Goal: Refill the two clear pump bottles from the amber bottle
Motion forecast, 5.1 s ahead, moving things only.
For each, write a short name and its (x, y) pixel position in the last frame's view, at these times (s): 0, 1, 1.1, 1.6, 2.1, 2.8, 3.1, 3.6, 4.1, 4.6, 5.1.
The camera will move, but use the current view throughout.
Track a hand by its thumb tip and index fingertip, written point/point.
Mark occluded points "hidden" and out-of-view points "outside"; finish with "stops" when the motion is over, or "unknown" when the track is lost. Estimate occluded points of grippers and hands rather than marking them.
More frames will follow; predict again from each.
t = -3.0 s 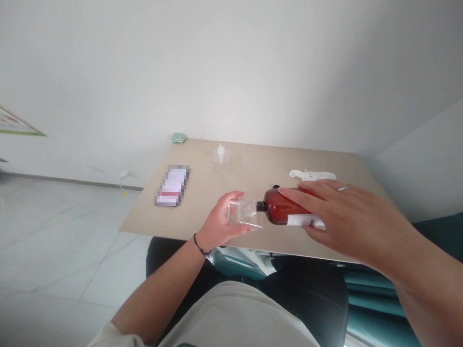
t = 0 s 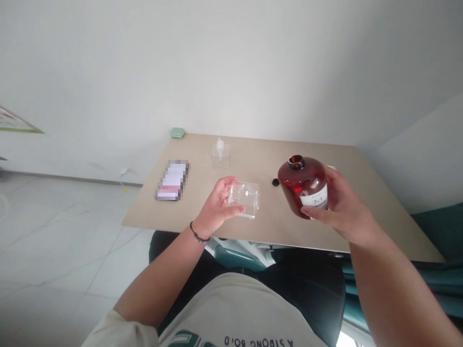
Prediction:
amber bottle with white label: (304, 187) (265, 159) stops
white pump head with tube: hidden (311, 177) (311, 177) (311, 177) (311, 177) (312, 178) (328, 172) (279, 181) (262, 179) (246, 181) (246, 185)
right hand: (299, 202)/(303, 166) (256, 169)/(271, 151) (255, 169)/(270, 151) (279, 164)/(281, 158) (285, 180)/(283, 176) (306, 181)/(312, 182) (323, 180)/(329, 179) (284, 187)/(281, 181) (266, 183)/(260, 179) (252, 186)/(246, 183) (251, 191)/(244, 189)

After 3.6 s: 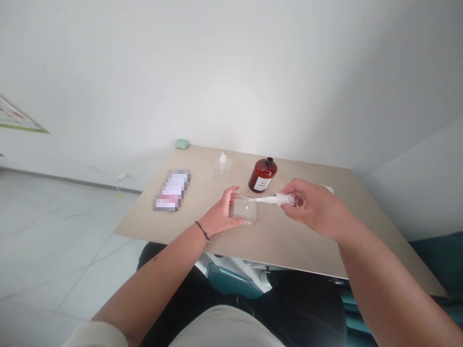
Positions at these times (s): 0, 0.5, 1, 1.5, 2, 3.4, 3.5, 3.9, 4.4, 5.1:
white pump head with tube: (281, 200) (263, 196) (248, 197) (247, 201) stops
left hand: (247, 223)/(238, 189) (247, 223)/(239, 188) (247, 224)/(239, 188) (247, 224)/(240, 188) (247, 223)/(245, 197) (248, 223)/(245, 196) (248, 223)/(245, 196) (248, 223)/(245, 196) (247, 223)/(244, 190) (246, 221)/(253, 196)
right hand: (284, 205)/(282, 200) (267, 200)/(261, 195) (252, 202)/(246, 198) (251, 207)/(244, 204) (247, 204)/(244, 198) stops

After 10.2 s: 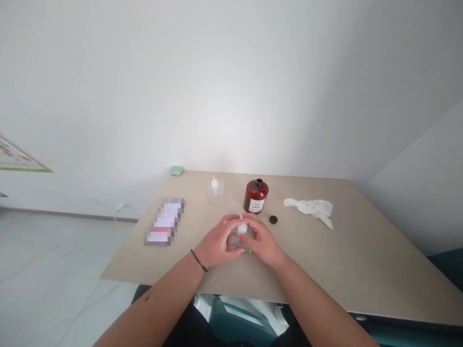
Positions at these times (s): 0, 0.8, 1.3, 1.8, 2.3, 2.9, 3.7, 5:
clear square pump bottle: (239, 239) (240, 240) (241, 237) (239, 237) (242, 250) (247, 276) (246, 250) (256, 277)
white pump head with tube: (242, 227) (243, 229) (242, 229) (241, 229) (240, 236) (249, 253) (247, 233) (259, 259)
crumpled white tissue: (297, 204) (297, 204) (294, 204) (299, 201) (258, 240) (264, 258) (273, 263) (273, 260)
left hand: (241, 249)/(244, 222) (241, 250)/(245, 224) (243, 254)/(235, 213) (242, 255)/(233, 214) (250, 271)/(229, 221) (253, 307)/(236, 229) (261, 274)/(237, 227) (266, 311)/(242, 249)
right hand: (239, 234)/(236, 225) (237, 232)/(242, 230) (293, 207)/(287, 202) (304, 205)/(302, 204) (267, 258)/(254, 242) (279, 266)/(253, 252) (266, 307)/(273, 268) (288, 292)/(261, 253)

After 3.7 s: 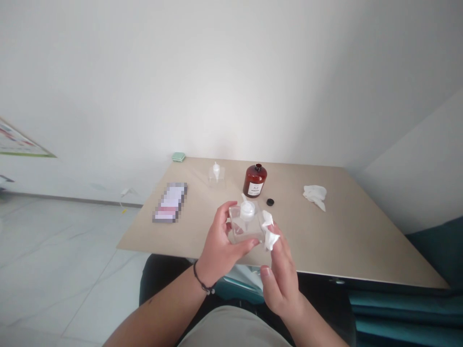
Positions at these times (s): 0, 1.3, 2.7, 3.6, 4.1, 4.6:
clear square pump bottle: (246, 223) (254, 241) (249, 230) (238, 228) (239, 224) (237, 216)
white pump head with tube: (247, 208) (257, 227) (250, 220) (240, 219) (242, 214) (240, 208)
crumpled white tissue: (269, 231) (269, 228) (262, 216) (268, 236) (291, 200) (285, 190)
left hand: (259, 240)/(238, 205) (262, 263)/(243, 221) (258, 251)/(239, 214) (244, 244)/(230, 216) (242, 236)/(233, 212) unknown
right hand: (262, 265)/(269, 232) (280, 251)/(259, 223) (280, 226)/(248, 215) (278, 226)/(265, 223) (291, 200)/(288, 193) (286, 191)/(284, 184)

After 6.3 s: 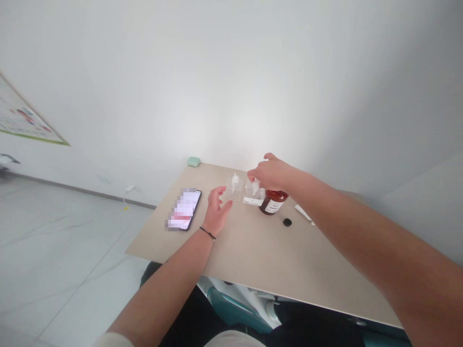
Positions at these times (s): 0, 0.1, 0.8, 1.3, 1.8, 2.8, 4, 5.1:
clear square pump bottle: (234, 188) (234, 188) (234, 188) (234, 189) (237, 184) (259, 233) stops
left hand: (231, 200)/(225, 189) (232, 201)/(227, 190) (232, 204)/(230, 191) (230, 204)/(229, 191) (230, 202)/(219, 187) (260, 251)/(255, 223) (264, 252)/(259, 215) (263, 223)/(260, 224)
right hand: (262, 182)/(255, 184) (262, 181)/(255, 183) (260, 183)/(251, 185) (234, 178)/(236, 173) (239, 176)/(237, 174) (261, 231)/(266, 231) (260, 231)/(264, 226) (266, 232)/(266, 222)

